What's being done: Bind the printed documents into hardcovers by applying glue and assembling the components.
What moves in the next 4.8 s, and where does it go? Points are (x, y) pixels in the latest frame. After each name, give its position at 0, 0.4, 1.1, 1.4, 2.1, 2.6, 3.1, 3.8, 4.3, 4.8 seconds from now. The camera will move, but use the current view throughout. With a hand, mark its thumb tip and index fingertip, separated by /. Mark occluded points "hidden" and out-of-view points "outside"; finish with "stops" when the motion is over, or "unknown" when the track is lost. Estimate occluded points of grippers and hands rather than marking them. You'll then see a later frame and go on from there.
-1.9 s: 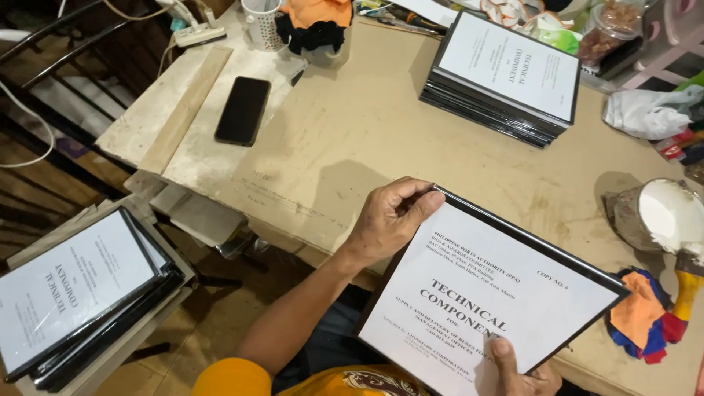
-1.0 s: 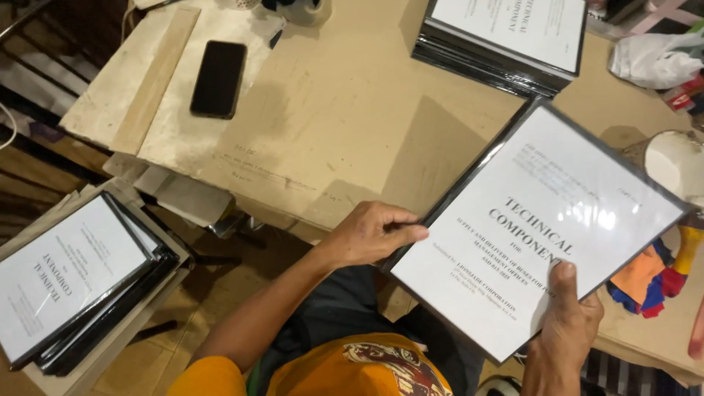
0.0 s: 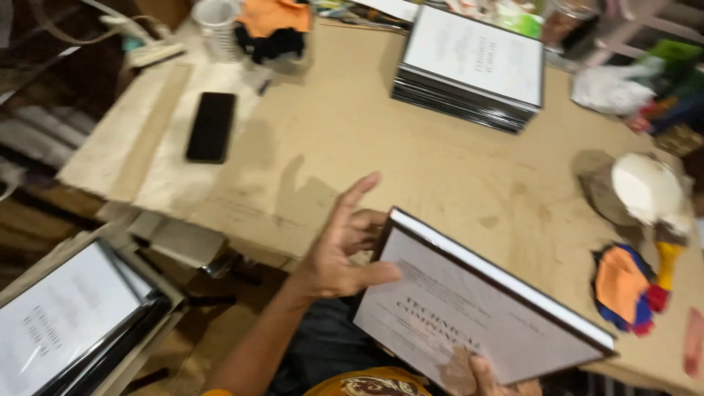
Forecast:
hardcover book with white title page and black border: (468, 319) (452, 302) (430, 163) (435, 162) (428, 175) (473, 240) (441, 275) (429, 244) (438, 235) (444, 237)
orange, blue and red cloth pad: (624, 288) (624, 288) (624, 288) (624, 288) (624, 288) (624, 288) (624, 288) (624, 288) (626, 293) (663, 347)
left hand: (395, 282)/(368, 177) (408, 239)/(392, 211) (355, 138)/(354, 136) (352, 136)/(347, 137) (351, 140)/(355, 143) (358, 182)/(347, 162) (462, 165)/(467, 152) (466, 202)/(468, 181) (451, 307)/(474, 253) (427, 330)/(450, 292)
right hand: (469, 342)/(504, 340) (470, 344)/(490, 332) (469, 285)/(461, 258) (465, 279)/(450, 294) (494, 271)/(501, 240) (597, 266)/(616, 257) (520, 336)/(546, 316) (466, 307)/(458, 303) (584, 314)/(580, 302) (700, 337)/outside

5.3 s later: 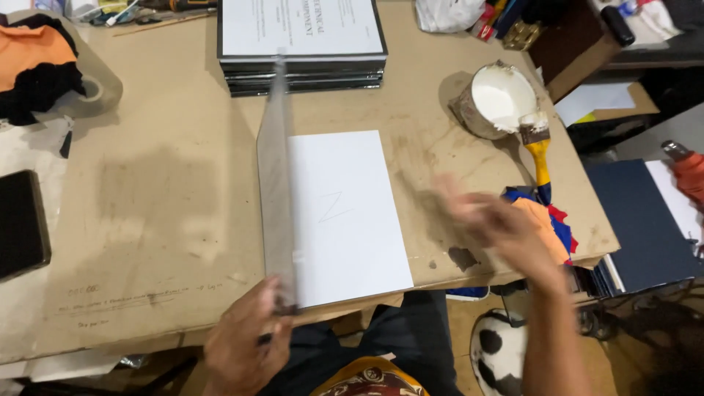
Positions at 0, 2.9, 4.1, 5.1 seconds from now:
hardcover book with white title page and black border: (324, 218) (278, 205) stops
flat reddish folding stick: (449, 192) outside stops
white plastic bag: (449, 14) (449, 14) (426, 90) (422, 87)
left hand: (288, 308)/(281, 285) (255, 259)/(246, 248) (406, 116)/(406, 89) (394, 124)/(399, 127)
right hand: (469, 221)/(459, 206) (462, 66)/(461, 53) (453, 126)/(440, 98) (451, 118)/(443, 98)

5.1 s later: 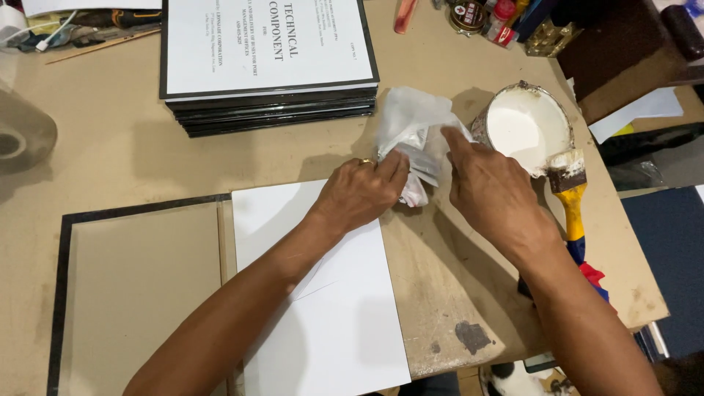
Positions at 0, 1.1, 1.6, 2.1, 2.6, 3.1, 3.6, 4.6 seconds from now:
white plastic bag: (418, 137) (423, 117) (437, 123) (440, 109) (437, 56) (431, 13) stops
paintbrush with yellow and blue handle: (572, 204) (572, 204) (572, 204) (572, 204) (572, 204) (572, 204) (656, 145) (604, 106)
left hand: (388, 168)/(395, 170) (364, 144)/(369, 147) (403, 190)/(422, 167) (396, 156)/(432, 97) (453, 83)/(455, 65) (429, 149)/(449, 123) (302, 342)/(300, 303) (338, 365)/(323, 328)
right hand: (454, 165)/(445, 137) (433, 149)/(432, 120) (450, 189)/(442, 177) (452, 155)/(442, 119) (553, 305)/(545, 272) (587, 209)/(533, 199) (629, 129)/(618, 123) (597, 80)/(602, 83)

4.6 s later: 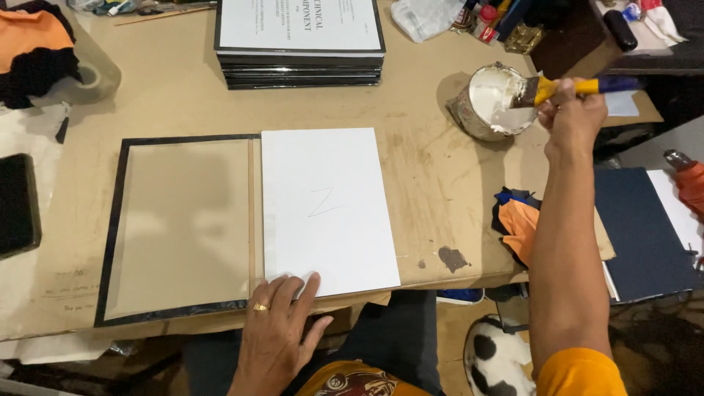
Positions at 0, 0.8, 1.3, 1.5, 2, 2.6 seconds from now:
paintbrush with yellow and blue handle: (563, 90) (546, 94) (448, 158) (347, 208) (323, 158) (352, 151)
left hand: (328, 317)/(317, 278) (322, 312)/(320, 276) (327, 320)/(339, 282) (328, 324)/(338, 290) (339, 324)/(342, 300) (334, 296)/(330, 302)
right hand: (565, 81)/(569, 83) (575, 98)/(555, 102) (446, 155)/(446, 150) (335, 231)/(333, 219) (306, 176)/(312, 165) (342, 153)/(347, 146)

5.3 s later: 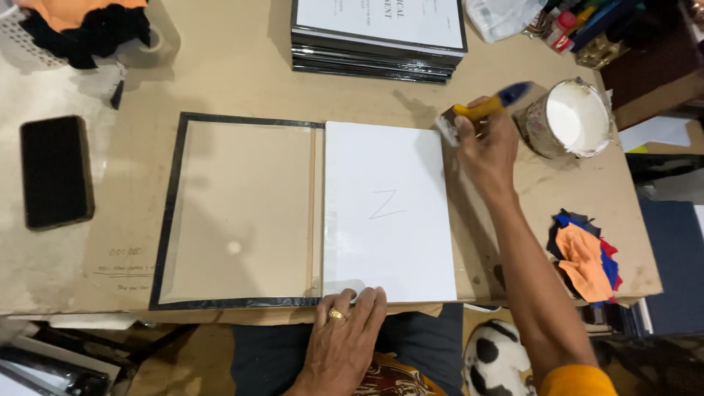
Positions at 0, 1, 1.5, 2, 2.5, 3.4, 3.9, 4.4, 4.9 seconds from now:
paintbrush with yellow and blue handle: (480, 110) (392, 184) (377, 172) (382, 161) (346, 189) (386, 165) (432, 194) (483, 251) (482, 276)
left hand: (372, 318)/(381, 292) (302, 172)/(318, 159) (331, 143)/(346, 153) (334, 140)/(342, 143) (330, 139)/(340, 132) (334, 139)/(338, 136) (323, 136)/(331, 140) stops
right hand: (454, 126)/(459, 120) (378, 202)/(377, 196) (386, 206)/(370, 186) (371, 177)/(366, 172) (344, 205)/(338, 204) (371, 178)/(369, 183) (405, 200)/(399, 208) (454, 254)/(448, 269) (467, 274)/(456, 280)

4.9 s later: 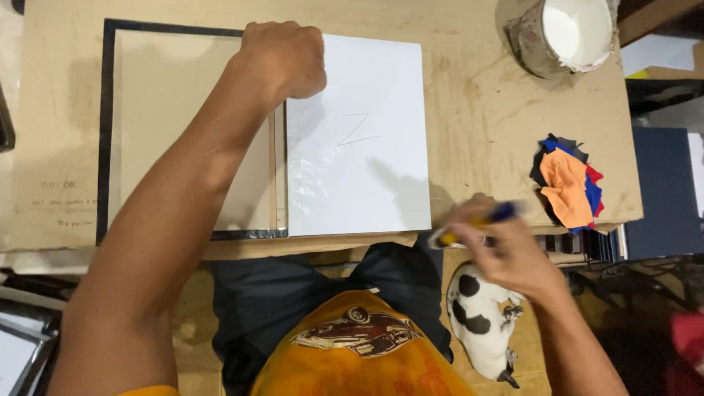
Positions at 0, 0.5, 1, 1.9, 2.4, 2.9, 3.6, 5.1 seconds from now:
paintbrush with yellow and blue handle: (475, 224) (418, 220) (425, 169) (389, 71) (338, 43) (315, 46) (321, 142) (605, 71)
left hand: (293, 69)/(303, 73) (343, 268)/(327, 246) (343, 270)/(329, 249) (339, 267)/(329, 248) (343, 268)/(333, 250) (347, 269)/(335, 252) (317, 88)/(330, 83) (330, 91)/(332, 88)
right hand: (458, 222)/(447, 230) (403, 220)/(400, 216) (417, 189)/(412, 194) (385, 105)/(391, 107) (356, 80)/(348, 84) (328, 81)/(348, 102) (329, 150)/(326, 148) (481, 87)/(472, 100)

